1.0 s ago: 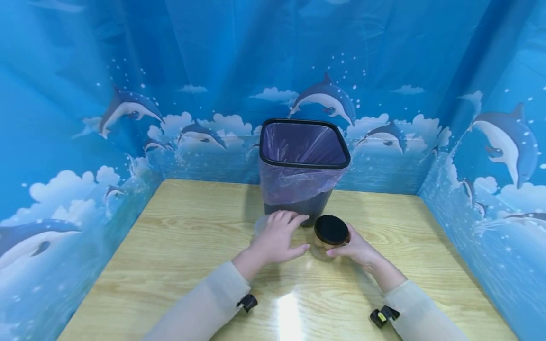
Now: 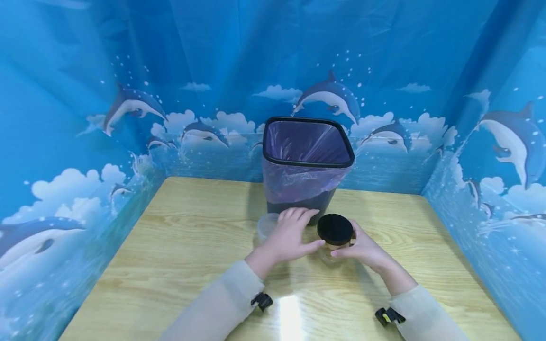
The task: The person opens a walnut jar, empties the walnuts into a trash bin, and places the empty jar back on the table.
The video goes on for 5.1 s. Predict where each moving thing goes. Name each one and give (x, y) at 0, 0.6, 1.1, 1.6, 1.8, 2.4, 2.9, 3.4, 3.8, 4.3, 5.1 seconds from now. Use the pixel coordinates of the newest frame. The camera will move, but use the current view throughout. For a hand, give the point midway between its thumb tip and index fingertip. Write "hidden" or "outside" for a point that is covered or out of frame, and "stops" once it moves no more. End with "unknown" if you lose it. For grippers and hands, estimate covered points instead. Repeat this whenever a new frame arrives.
clear plastic walnut jar: (332, 248) (334, 246) (335, 243) (336, 240) stops
black jar lid: (334, 228) (332, 230) (331, 231) (328, 232) (327, 231) (320, 226) (320, 228) (316, 227) stops
bunch of walnuts: (333, 249) hidden hidden hidden hidden (338, 238) stops

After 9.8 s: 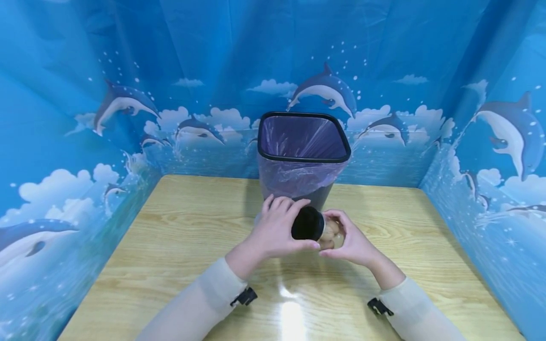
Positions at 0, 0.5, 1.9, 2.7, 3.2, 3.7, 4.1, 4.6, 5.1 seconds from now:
black jar lid: (307, 224) (306, 228) (307, 223) (300, 220) (293, 223) (282, 226) (274, 229) (267, 242) (258, 253)
left hand: (313, 223) (317, 231) (314, 223) (310, 219) (300, 218) (286, 220) (278, 228) (268, 242) (259, 253)
right hand: (322, 233) (321, 233) (323, 234) (325, 233) (326, 233) (327, 232) (330, 232) stops

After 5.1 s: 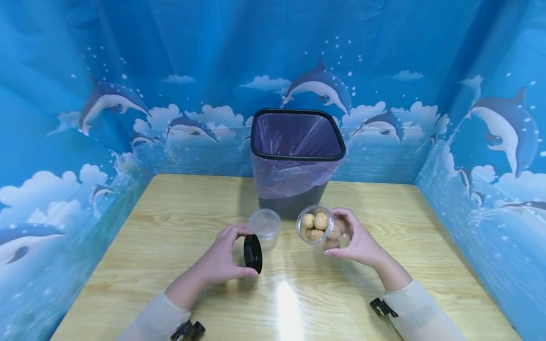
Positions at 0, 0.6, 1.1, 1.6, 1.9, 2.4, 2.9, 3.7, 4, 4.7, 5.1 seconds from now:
black jar lid: (253, 254) (245, 261) stops
left hand: (254, 254) (246, 259) (244, 258) (241, 261) (240, 261) (239, 262) (238, 262) (240, 252) (240, 238) (249, 217) (254, 206)

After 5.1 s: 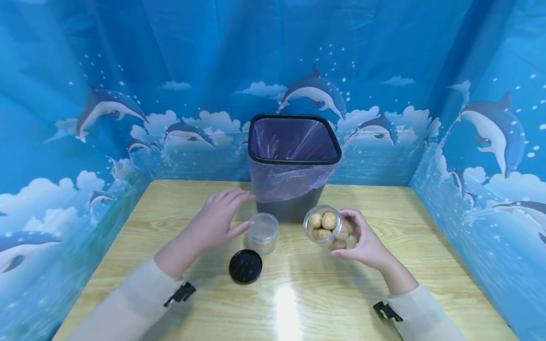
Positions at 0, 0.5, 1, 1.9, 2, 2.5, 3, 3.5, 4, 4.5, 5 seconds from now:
clear plastic walnut jar: (330, 228) (331, 228) (330, 228) (331, 229) (332, 227) (335, 222) (349, 199) (362, 174) (363, 156) (358, 144) (356, 137)
bunch of walnuts: (328, 227) (329, 228) (329, 228) (330, 228) (331, 227) (334, 221) (348, 197) (362, 173) (362, 155) (358, 145) (355, 137)
left hand: (252, 210) (259, 189) (268, 168) unknown
right hand: (336, 232) (337, 233) (336, 233) (338, 233) (340, 232) (342, 226) (356, 203) (370, 179) (369, 161) (364, 148) (361, 139)

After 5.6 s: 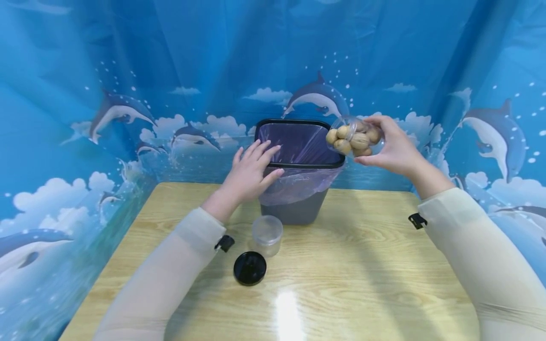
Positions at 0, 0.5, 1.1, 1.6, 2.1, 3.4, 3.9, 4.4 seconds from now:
clear plastic walnut jar: (356, 137) (351, 135) (351, 133) (349, 134) (348, 134) (347, 135) stops
bunch of walnuts: (353, 138) (349, 136) (348, 134) (352, 136) (350, 136) (344, 143) stops
right hand: (359, 139) (354, 137) (352, 135) (352, 136) (351, 136) (350, 137) stops

